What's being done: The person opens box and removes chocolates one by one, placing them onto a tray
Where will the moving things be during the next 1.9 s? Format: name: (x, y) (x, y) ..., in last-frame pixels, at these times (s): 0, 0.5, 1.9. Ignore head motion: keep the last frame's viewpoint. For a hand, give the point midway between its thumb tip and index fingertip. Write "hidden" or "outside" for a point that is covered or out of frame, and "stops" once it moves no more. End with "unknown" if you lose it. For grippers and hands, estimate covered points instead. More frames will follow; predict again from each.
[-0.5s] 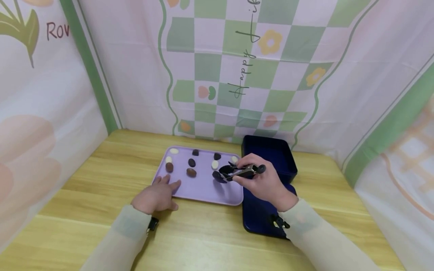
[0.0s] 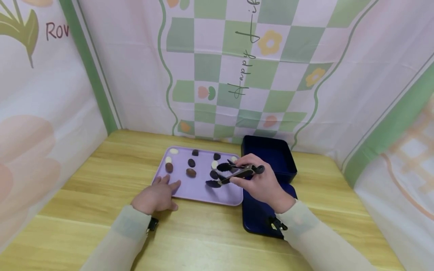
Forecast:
black tongs: (237, 173) (288, 156) (338, 174)
right hand: (242, 173) (294, 154) (353, 178)

